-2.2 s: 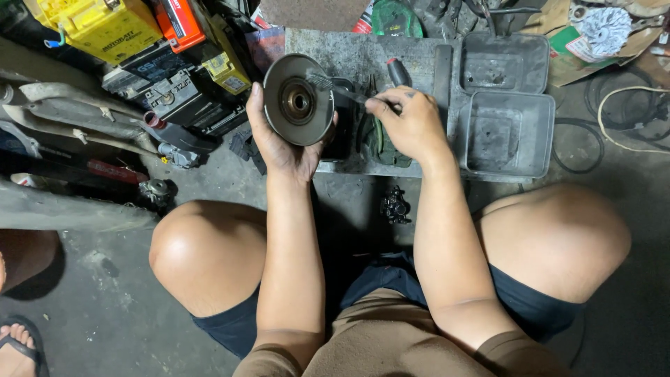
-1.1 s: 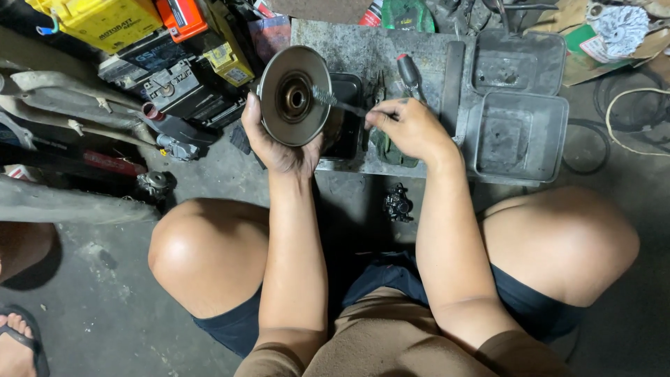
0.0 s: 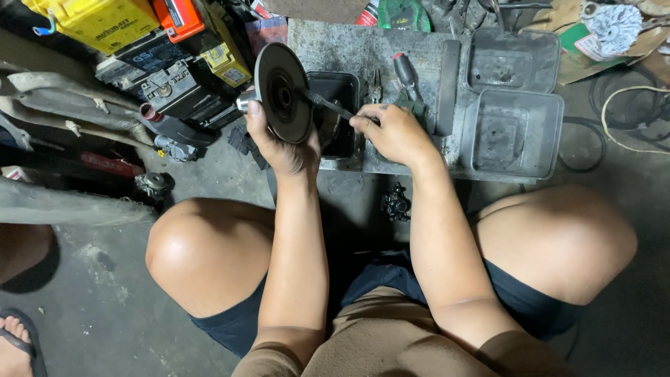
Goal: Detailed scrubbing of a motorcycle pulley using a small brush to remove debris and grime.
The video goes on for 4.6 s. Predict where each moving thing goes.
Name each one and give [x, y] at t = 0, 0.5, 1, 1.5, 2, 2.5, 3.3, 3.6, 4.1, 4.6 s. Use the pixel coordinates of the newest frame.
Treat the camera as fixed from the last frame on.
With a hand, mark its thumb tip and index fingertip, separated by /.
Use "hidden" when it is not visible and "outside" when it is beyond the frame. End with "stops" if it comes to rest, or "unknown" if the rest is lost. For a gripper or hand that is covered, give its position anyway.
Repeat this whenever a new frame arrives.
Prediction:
small dark scrubbing brush: [333, 107] [324, 132] [337, 107] [333, 96] [333, 117] [336, 112] [334, 111] [335, 95] [337, 99] [341, 111]
right hand: [355, 118]/[356, 132] [349, 142]/[349, 155] [357, 118]/[357, 129] [357, 108]/[352, 108] [360, 130]/[356, 143] [356, 127]/[352, 132] [355, 130]/[352, 141] [359, 116]/[353, 116] [357, 119]/[351, 126] [364, 123]/[355, 116]

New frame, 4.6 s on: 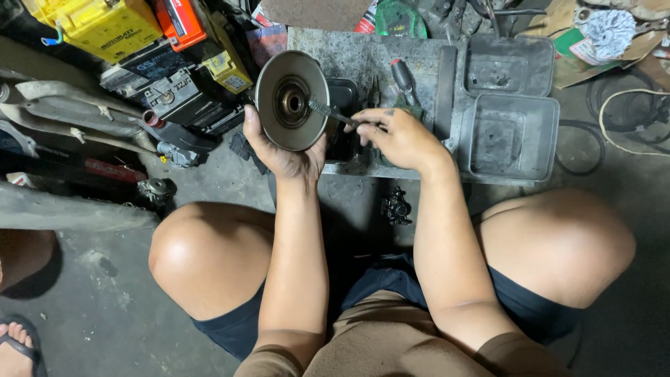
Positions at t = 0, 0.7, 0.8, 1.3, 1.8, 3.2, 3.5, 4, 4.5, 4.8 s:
round metal pulley with shaft: [293, 102] [290, 100] [293, 100] [319, 100] [347, 107] [334, 123] [331, 122] [321, 121] [319, 122] [311, 122]
small dark scrubbing brush: [341, 117] [341, 118] [342, 111] [367, 94] [359, 60] [363, 100] [354, 112] [360, 94] [344, 100] [350, 112]
left hand: [242, 109]/[270, 84] [257, 116]/[262, 82] [254, 116]/[268, 80] [310, 115]/[272, 85] [314, 127]/[305, 91] [288, 90]/[307, 123] [289, 91]/[308, 123] [275, 92]/[304, 116] [281, 94]/[304, 119] [261, 94]/[296, 114]
right hand: [364, 128]/[354, 122] [360, 130]/[348, 129] [362, 123]/[353, 118] [376, 99]/[367, 91] [363, 121]/[344, 94] [387, 127]/[381, 112] [378, 126]/[372, 111] [376, 102]/[375, 99] [357, 100]/[352, 113] [362, 112]/[363, 127]

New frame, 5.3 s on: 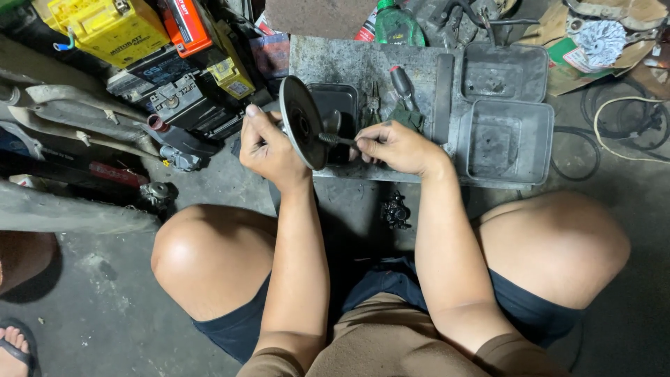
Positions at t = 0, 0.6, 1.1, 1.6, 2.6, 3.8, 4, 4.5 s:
round metal pulley with shaft: [303, 124] [301, 128] [300, 126] [296, 122] [298, 126] [346, 118] [341, 117] [335, 124]
small dark scrubbing brush: [345, 141] [341, 124] [339, 136] [332, 154] [340, 145] [363, 71] [364, 72] [365, 77]
left hand: [249, 107]/[288, 122] [249, 107]/[286, 129] [246, 110]/[283, 132] [246, 106]/[282, 125] [247, 109]/[281, 133] [334, 103]/[330, 121] [361, 124]/[331, 84] [356, 133]/[328, 81]
right hand: [356, 140]/[365, 160] [353, 123]/[351, 132] [354, 140]/[361, 154] [343, 154]/[349, 174] [354, 146]/[364, 162] [341, 163]/[354, 87] [345, 163]/[357, 83] [352, 123]/[361, 97]

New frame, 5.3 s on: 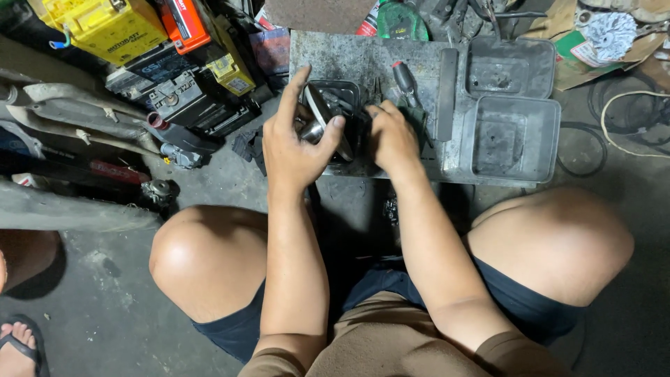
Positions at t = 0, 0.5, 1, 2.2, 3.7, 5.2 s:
round metal pulley with shaft: [327, 121] [324, 124] [315, 122] [319, 128] [322, 127] [309, 124]
small dark scrubbing brush: [358, 114] [351, 129] [353, 146] [349, 114] stops
left hand: [336, 125]/[307, 68] [308, 107]/[308, 77] [301, 114]/[294, 81] [295, 108]/[297, 86] [309, 114]/[299, 81] [281, 115]/[285, 73]
right hand: [377, 141]/[367, 137] [364, 129]/[370, 153] [366, 146]/[378, 166] [363, 119]/[362, 118] [376, 126]/[360, 121] [373, 126]/[364, 120]

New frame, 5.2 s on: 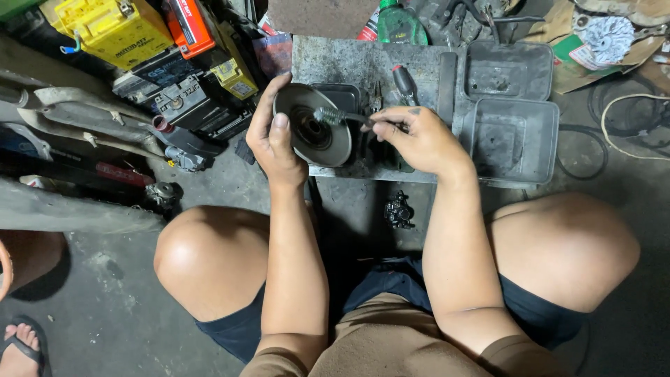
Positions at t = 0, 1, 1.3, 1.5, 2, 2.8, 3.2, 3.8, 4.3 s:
small dark scrubbing brush: [353, 118] [347, 137] [346, 120] [346, 126] [352, 141] [335, 122] [341, 124] [341, 122] [354, 120]
right hand: [375, 129]/[366, 123] [364, 139]/[356, 134] [373, 126]/[366, 124] [367, 131]/[362, 129] [373, 139]/[366, 141] [355, 129]/[357, 123] [365, 134]/[366, 126] [364, 130]/[365, 125] [380, 131]/[379, 129]

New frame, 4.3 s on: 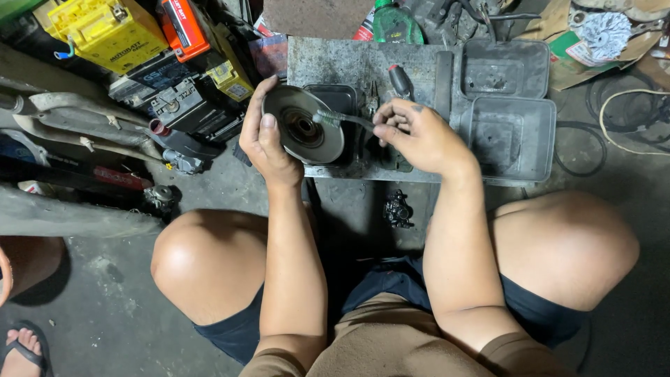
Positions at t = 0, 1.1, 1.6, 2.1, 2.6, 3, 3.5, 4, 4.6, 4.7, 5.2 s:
round metal pulley with shaft: [304, 126] [316, 128] [317, 129] [307, 127] [316, 130] stops
small dark scrubbing brush: [352, 119] [347, 108] [354, 117] [357, 135] [354, 124] [357, 108] [356, 126] [346, 114] [357, 127] [355, 122] [353, 115]
left hand: [271, 116]/[275, 79] [282, 107]/[294, 80] [289, 107]/[297, 82] [281, 108]/[282, 82] [292, 113]/[294, 87] [286, 114]/[294, 85] [292, 111]/[294, 83] [288, 110]/[295, 83] [295, 112]/[300, 85] [296, 113]/[302, 87] [292, 113]/[297, 85]
right hand: [378, 130]/[376, 128] [366, 122]/[374, 114] [379, 128]/[381, 123] [382, 143]/[386, 140] [377, 136]/[380, 129] [377, 125]/[379, 115] [381, 137]/[373, 134] [364, 122]/[362, 115] [379, 140]/[375, 135] [378, 135]/[375, 130] [376, 127]/[372, 119]

